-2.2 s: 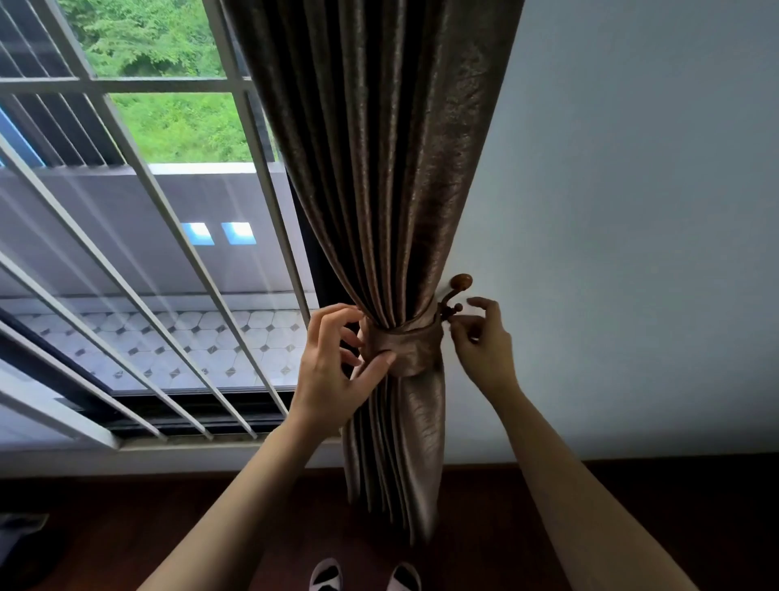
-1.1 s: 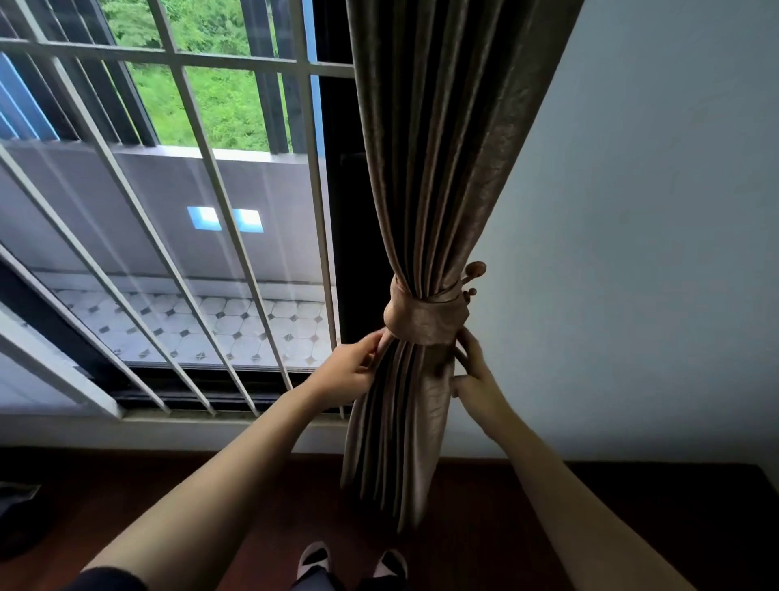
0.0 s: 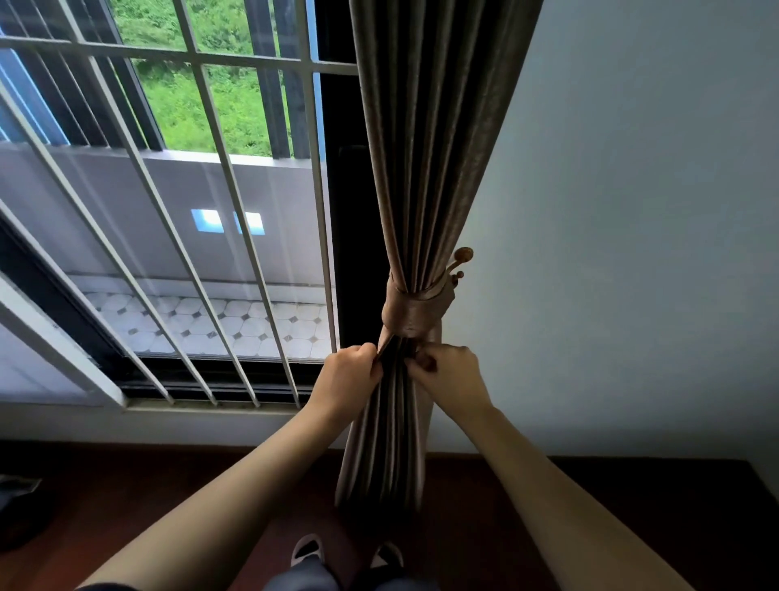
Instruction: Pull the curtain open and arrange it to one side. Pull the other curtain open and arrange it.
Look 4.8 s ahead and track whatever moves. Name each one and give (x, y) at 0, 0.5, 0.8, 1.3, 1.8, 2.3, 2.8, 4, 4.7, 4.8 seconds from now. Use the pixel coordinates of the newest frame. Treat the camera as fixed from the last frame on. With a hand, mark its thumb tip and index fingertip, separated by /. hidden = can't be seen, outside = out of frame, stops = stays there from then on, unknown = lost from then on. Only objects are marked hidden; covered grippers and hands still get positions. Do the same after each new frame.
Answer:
brown pleated curtain: (424, 219) (421, 211) (424, 209) (426, 209) (354, 168) hidden hidden hidden hidden hidden
left hand: (375, 359)/(365, 368) (387, 279)/(390, 273) (391, 279)/(395, 280) (381, 274)/(385, 276) (157, 256)/(158, 242) outside outside outside outside outside
right hand: (407, 357)/(419, 369) (433, 289)/(436, 273) (424, 300)/(439, 282) (424, 292)/(432, 285) (193, 295)/(210, 268) outside outside outside outside outside

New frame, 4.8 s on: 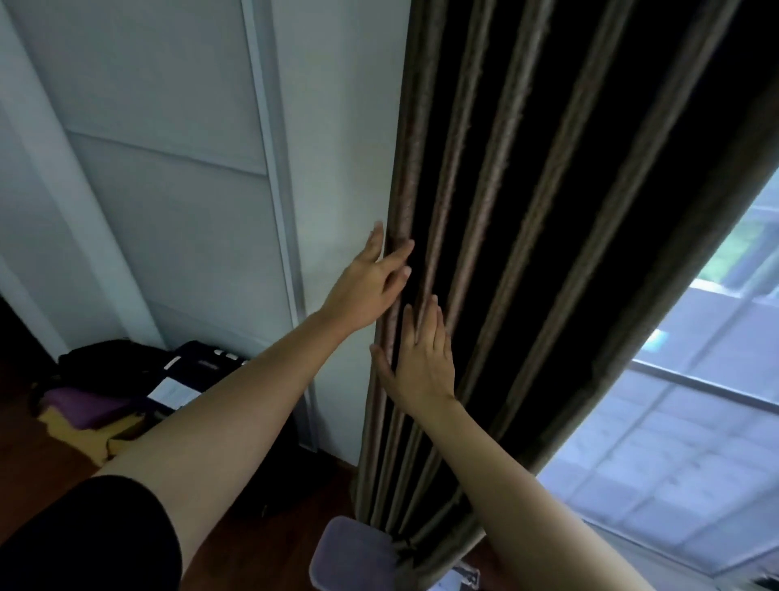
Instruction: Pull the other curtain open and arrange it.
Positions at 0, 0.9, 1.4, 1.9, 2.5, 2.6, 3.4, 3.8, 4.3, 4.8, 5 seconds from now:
brown pleated curtain: (523, 256) (519, 275) (530, 277) (522, 273) (539, 273) (546, 276) (536, 270) (548, 265) (558, 272) (548, 269) (549, 273)
left hand: (405, 272)/(407, 244) (396, 272)/(428, 243) (417, 293)/(414, 292) (407, 282)/(398, 288) (431, 282)/(424, 288) (435, 284)/(428, 290) (425, 289)/(414, 293) (440, 289)/(427, 294) (471, 297)/(447, 298) (450, 293)/(438, 297) (451, 294)/(439, 296)
right hand: (374, 341)/(411, 306) (388, 376)/(418, 326) (377, 401)/(402, 346) (424, 323)/(445, 287) (406, 390)/(421, 343) (406, 391)/(422, 345) (467, 306)/(493, 276) (420, 382)/(432, 336) (408, 381)/(425, 343) (524, 316)/(557, 278) (513, 330)/(539, 301)

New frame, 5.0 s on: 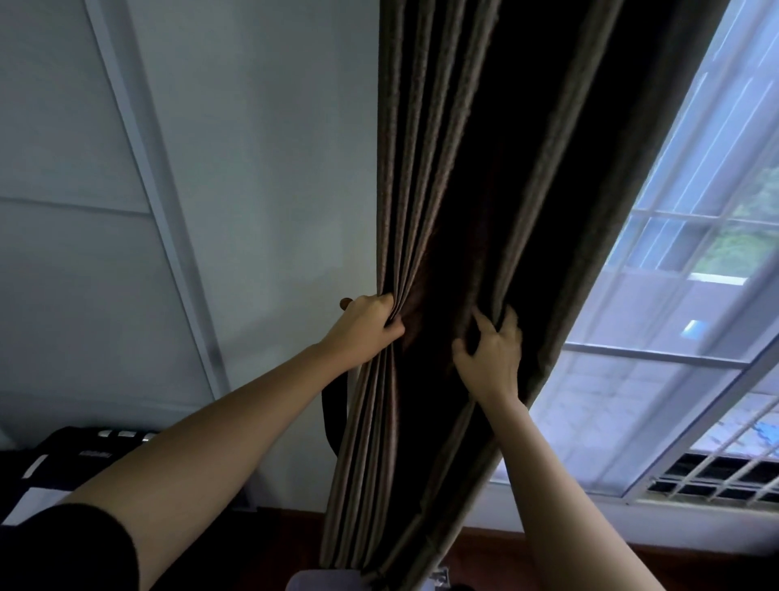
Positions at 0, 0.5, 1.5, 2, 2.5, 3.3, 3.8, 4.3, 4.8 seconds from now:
brown pleated curtain: (475, 280) (472, 277) (475, 282) (433, 262) (441, 267) (423, 251) (394, 233) (403, 236) (383, 236)
brown fabric tieback strap: (333, 412) (333, 412) (333, 412) (333, 412) (333, 412) (333, 412) (333, 412) (333, 412) (339, 375)
left hand: (397, 317)/(385, 321) (406, 315)/(394, 324) (415, 324)/(402, 325) (416, 316)/(405, 316) (433, 317)/(418, 323) (399, 326)/(388, 291) (363, 318)/(383, 299) (371, 309)/(383, 292) (374, 300)/(358, 285)
right hand: (459, 340)/(474, 308) (402, 409)/(403, 387) (486, 357)/(496, 320) (419, 412)/(419, 401) (398, 416)/(396, 389) (438, 290)/(441, 277) (421, 280)/(388, 275) (435, 279)/(398, 277) (386, 306)/(365, 301)

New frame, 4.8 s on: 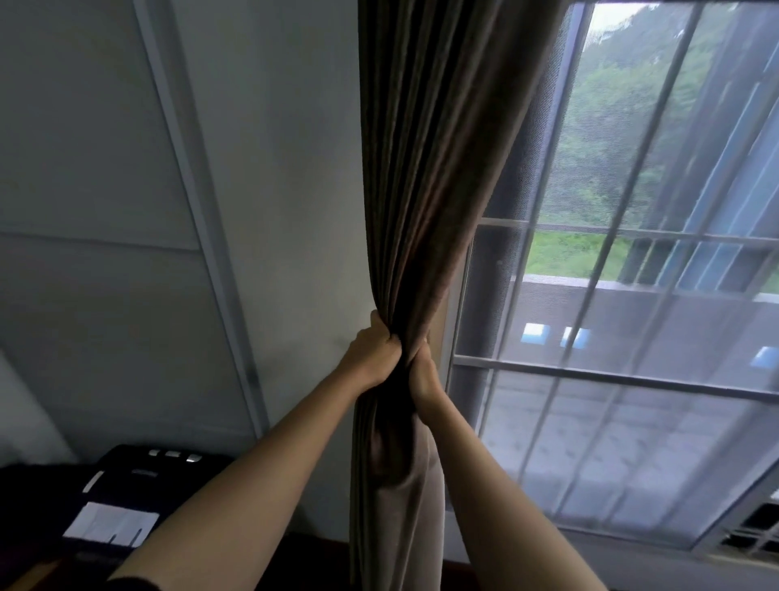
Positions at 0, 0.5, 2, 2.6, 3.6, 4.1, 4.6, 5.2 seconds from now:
brown pleated curtain: (411, 268) (370, 275) (353, 289) (442, 283) (468, 292) (458, 292) (459, 306) (458, 309)
brown fabric tieback strap: (370, 414) (372, 382) (431, 433) (501, 398) (444, 393) (412, 394) (432, 408) (428, 405)
left hand: (403, 331)/(388, 315) (388, 342)/(357, 311) (368, 327)/(340, 309) (451, 316)/(417, 308) (486, 333)/(466, 324) (450, 354)/(465, 337) (429, 427)/(436, 398) (404, 392)/(416, 391)
right hand: (416, 336)/(394, 331) (346, 380)/(336, 378) (414, 415)/(420, 401) (483, 384)/(492, 375) (431, 390)/(454, 385) (434, 391)/(456, 381) (432, 412)/(445, 380) (435, 370)/(443, 357)

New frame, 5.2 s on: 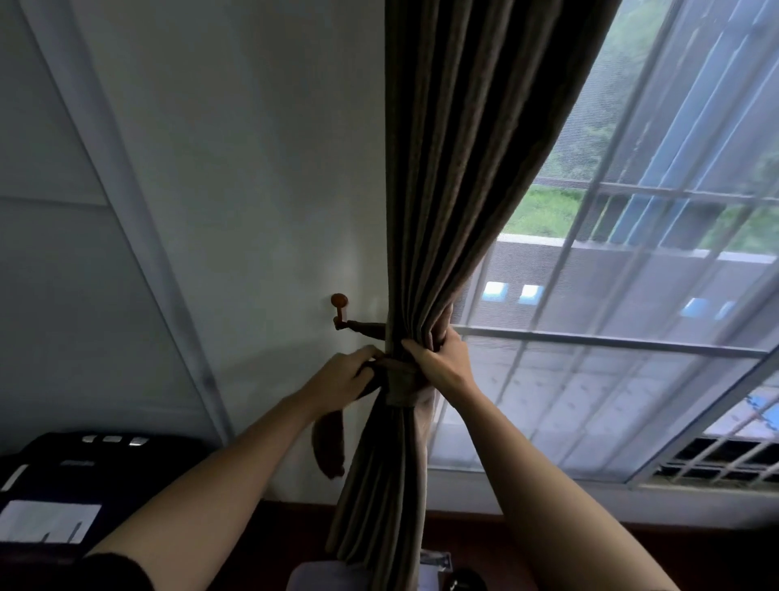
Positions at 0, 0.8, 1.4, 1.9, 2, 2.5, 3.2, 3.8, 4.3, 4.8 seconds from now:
brown fabric tieback strap: (396, 378) (381, 368) (412, 380) (406, 389) (403, 390) (396, 398) (409, 389) (403, 384) (408, 375) (425, 374)
left hand: (370, 367)/(383, 364) (343, 330)/(350, 323) (392, 375)/(412, 341) (423, 370)/(416, 346) (421, 370)/(415, 348) (412, 384)/(408, 359) (402, 370)/(410, 352) (383, 335)/(389, 339) (388, 341)/(391, 347) (412, 357)/(414, 364)
right hand: (403, 343)/(412, 327) (403, 343)/(408, 319) (433, 401)/(425, 349) (434, 360)/(427, 333) (431, 361)/(416, 335) (421, 367)/(424, 353) (452, 353)/(466, 353) (439, 353)/(441, 345) (447, 365)/(473, 365) (421, 420)/(434, 429)

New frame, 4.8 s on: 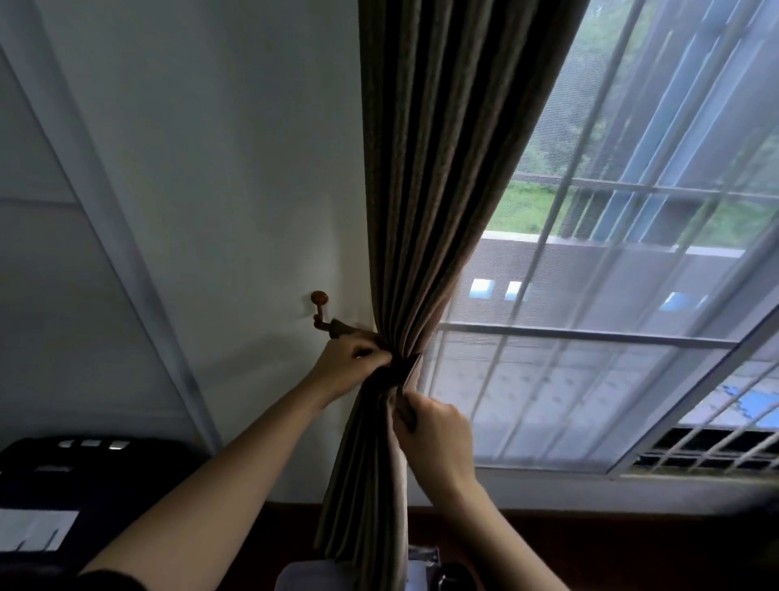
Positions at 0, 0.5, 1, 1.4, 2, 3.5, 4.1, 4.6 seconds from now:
brown pleated curtain: (416, 268) (416, 268) (406, 281) (360, 292) (366, 296) (387, 285) (385, 280) (387, 268)
brown fabric tieback strap: (402, 369) (397, 374) (393, 367) (350, 355) (354, 349) (379, 348) (376, 347) (350, 341)
left hand: (389, 352)/(391, 360) (395, 366)/(377, 374) (377, 354)/(376, 355) (337, 350)/(343, 339) (334, 342)/(340, 337) (362, 344)/(361, 344) (356, 341)/(355, 341) (325, 335)/(327, 331)
right hand: (398, 415)/(409, 424) (356, 436)/(364, 427) (345, 435)/(394, 385) (331, 424)/(336, 387) (353, 398)/(354, 371) (391, 387)/(389, 367) (402, 368)/(399, 347) (362, 329)/(382, 305)

